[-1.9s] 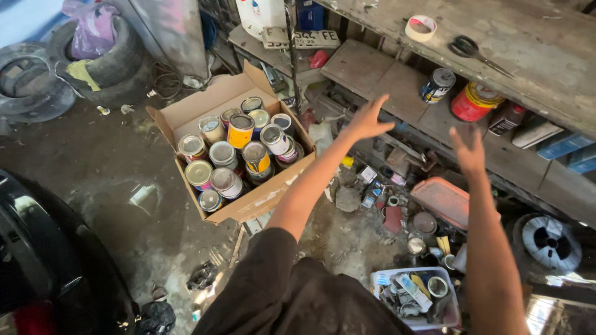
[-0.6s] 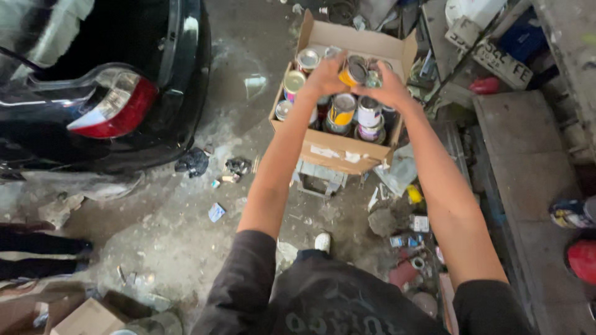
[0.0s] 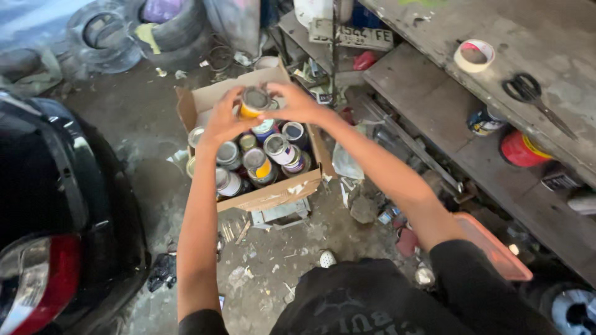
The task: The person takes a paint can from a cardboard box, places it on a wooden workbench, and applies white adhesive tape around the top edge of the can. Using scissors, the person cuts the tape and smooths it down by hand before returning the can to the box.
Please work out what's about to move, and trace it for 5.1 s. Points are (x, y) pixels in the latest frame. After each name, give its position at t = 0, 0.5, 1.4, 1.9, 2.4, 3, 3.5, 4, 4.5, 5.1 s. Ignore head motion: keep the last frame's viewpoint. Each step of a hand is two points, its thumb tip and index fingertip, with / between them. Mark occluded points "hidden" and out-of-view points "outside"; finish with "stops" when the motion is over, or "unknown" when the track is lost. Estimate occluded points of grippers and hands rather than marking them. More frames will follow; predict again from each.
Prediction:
small yellow paint can: (253, 103) (406, 50) (514, 65) (520, 47) stops
roll of white adhesive tape: (474, 56) (474, 56) (587, 68) outside outside (577, 42) (571, 49) (560, 42) (559, 48) (560, 47)
left hand: (263, 120)/(244, 85) (420, 68)/(415, 31) (516, 84)/(525, 49) (575, 70)/(581, 60) (578, 64)/(594, 44) (535, 27)/(550, 17) (529, 17)/(534, 13) (508, 22)/(508, 22) (489, 41)/(489, 38) (489, 42)/(490, 37)
right hand: (261, 119)/(257, 89) (497, 59)/(520, 39) (556, 97)/(562, 90) outside/(594, 86) outside/(586, 80) (580, 48)/(556, 62) (554, 47)/(551, 54) (531, 38)/(538, 46) (535, 35)/(531, 59) (535, 34)/(531, 58)

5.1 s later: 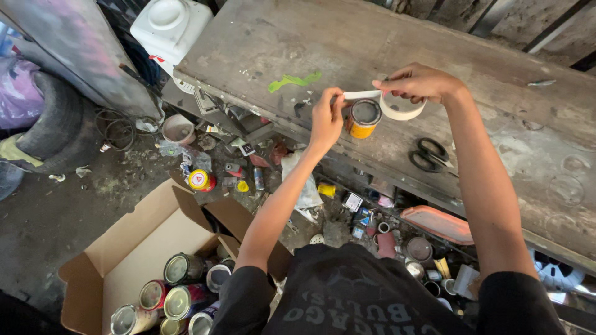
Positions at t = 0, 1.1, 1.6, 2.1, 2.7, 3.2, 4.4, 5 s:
small yellow paint can: (364, 119) (365, 118) (364, 116) (364, 118) (363, 115) (366, 113) (377, 114) (365, 108)
roll of white adhesive tape: (403, 100) (404, 103) (401, 104) (407, 117) (388, 138) (382, 139) (345, 114) (370, 138)
left hand: (341, 98)/(340, 92) (365, 135)/(351, 104) (368, 128)/(347, 89) (372, 132)/(364, 102) (370, 128)/(357, 95) (375, 129)/(358, 94) (387, 131)/(358, 112) (375, 130)/(352, 88)
right hand: (375, 85)/(387, 98) (379, 85)/(387, 102) (387, 129)/(401, 103) (400, 140)/(401, 126) (378, 159)/(381, 143) (372, 158)/(381, 146) (327, 135)/(337, 125) (351, 159)/(377, 148)

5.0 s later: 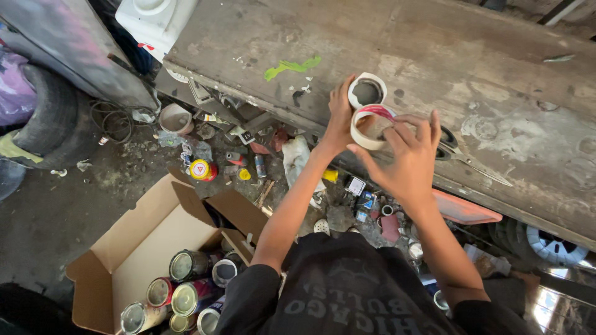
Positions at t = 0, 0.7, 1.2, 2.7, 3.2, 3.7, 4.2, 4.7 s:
small yellow paint can: (367, 94) (355, 73) (356, 60) (370, 77) stops
roll of white adhesive tape: (373, 127) (381, 111) (397, 83) (370, 102) (368, 108) (373, 120) (375, 116) (376, 116)
black-handled scissors: (460, 155) (460, 155) (460, 155) (460, 155) (462, 155) (458, 147) (457, 142) (453, 137)
left hand: (377, 116)/(352, 73) (373, 83)/(347, 60) (370, 75)/(352, 49) (349, 118)/(363, 84) (359, 113)/(358, 101) (360, 137)/(359, 123) (362, 132)/(360, 120) (363, 133)/(362, 120)
right hand: (353, 149)/(381, 137) (372, 134)/(383, 128) (383, 106)/(395, 98) (356, 117)/(368, 103) (430, 146)/(449, 135) (460, 153)/(470, 148) (453, 149)/(470, 158) (441, 158)/(462, 163)

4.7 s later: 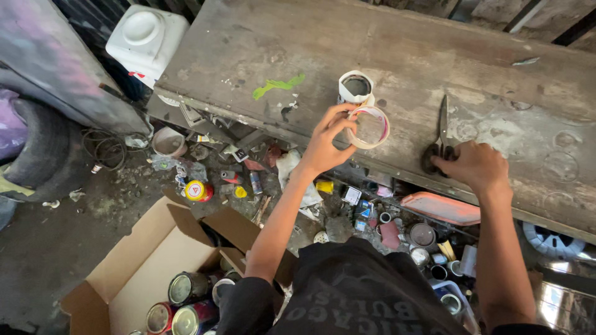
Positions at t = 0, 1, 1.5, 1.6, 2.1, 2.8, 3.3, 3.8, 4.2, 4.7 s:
small yellow paint can: (355, 90) (355, 90) (355, 90) (355, 90) (355, 90) (355, 90) (355, 90) (355, 90) (357, 101) (367, 104)
roll of white adhesive tape: (367, 128) (366, 126) (365, 125) (365, 125) (366, 126) (365, 137) (423, 148) stops
black-handled scissors: (441, 142) (462, 81) (410, 80) (410, 79) (414, 79) (434, 93) (447, 101) (439, 110) (462, 117) (459, 126)
left hand: (356, 144)/(354, 132) (354, 143)/(353, 132) (354, 142)/(353, 130) (353, 142)/(352, 130) (354, 143)/(353, 130) (356, 155)/(347, 141) (415, 165)/(413, 146) (371, 133)/(338, 100) (371, 113)/(344, 88) (377, 119)/(348, 89)
right hand: (433, 163)/(454, 166) (464, 86)/(509, 87) (411, 84)/(460, 76) (413, 81)/(459, 76) (416, 85)/(459, 71) (447, 97)/(484, 91) (486, 121)/(492, 96) (477, 150)/(478, 99) (488, 149)/(496, 111) (410, 111)/(415, 95)

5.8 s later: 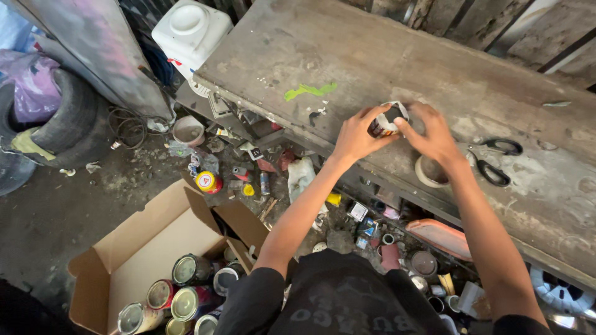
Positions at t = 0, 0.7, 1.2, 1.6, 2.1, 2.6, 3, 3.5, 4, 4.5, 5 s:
small yellow paint can: (387, 121) (386, 117) (388, 121) (383, 125) (397, 124) (410, 122) (410, 122) (413, 117) (413, 119) (398, 116) (396, 117)
left hand: (397, 136)/(390, 101) (394, 134)/(384, 109) (387, 128)/(385, 124) (384, 122)/(372, 106) (382, 116)/(378, 108) (390, 121)/(383, 114) (382, 132)/(387, 123) (390, 124)/(389, 116) (394, 111)/(392, 98) (393, 100)/(390, 96) (387, 102)/(388, 95)
right hand: (399, 123)/(404, 103) (405, 136)/(410, 120) (398, 140)/(403, 119) (404, 137)/(402, 124) (399, 118)/(406, 117) (401, 130)/(408, 125) (404, 136)/(400, 124) (407, 129)/(406, 117) (414, 96)/(417, 98) (401, 99)/(407, 103) (399, 97)/(407, 101)

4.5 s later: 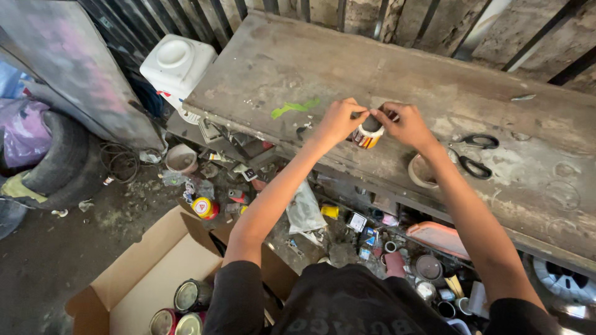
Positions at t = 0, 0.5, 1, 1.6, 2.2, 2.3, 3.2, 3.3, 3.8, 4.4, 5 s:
small yellow paint can: (368, 130) (367, 130) (364, 131) (278, 118) (201, 97) (202, 93) hidden hidden hidden hidden (210, 145)
dark paint can with greenish metal lid: (193, 296) (193, 296) (193, 296) (193, 296) (193, 296) (193, 296) (193, 296) (193, 296) (193, 296) (184, 291) (204, 277)
left hand: (367, 116)/(365, 112) (363, 118)/(362, 112) (359, 117)/(362, 108) (274, 121)/(265, 108) (210, 106)/(200, 90) (209, 100)/(200, 85) (186, 145)/(179, 133) (178, 188)/(169, 171) (178, 334)/(162, 327) (195, 308)/(168, 303) (227, 269)/(192, 255)
right hand: (374, 114)/(380, 117) (372, 113)/(381, 116) (369, 124)/(375, 113) (277, 130)/(286, 108) (204, 108)/(210, 91) (203, 103)/(208, 86) (206, 190)/(209, 185) (197, 253)/(192, 242) (205, 294)/(194, 273) (201, 291)/(191, 270) (220, 275)/(207, 245)

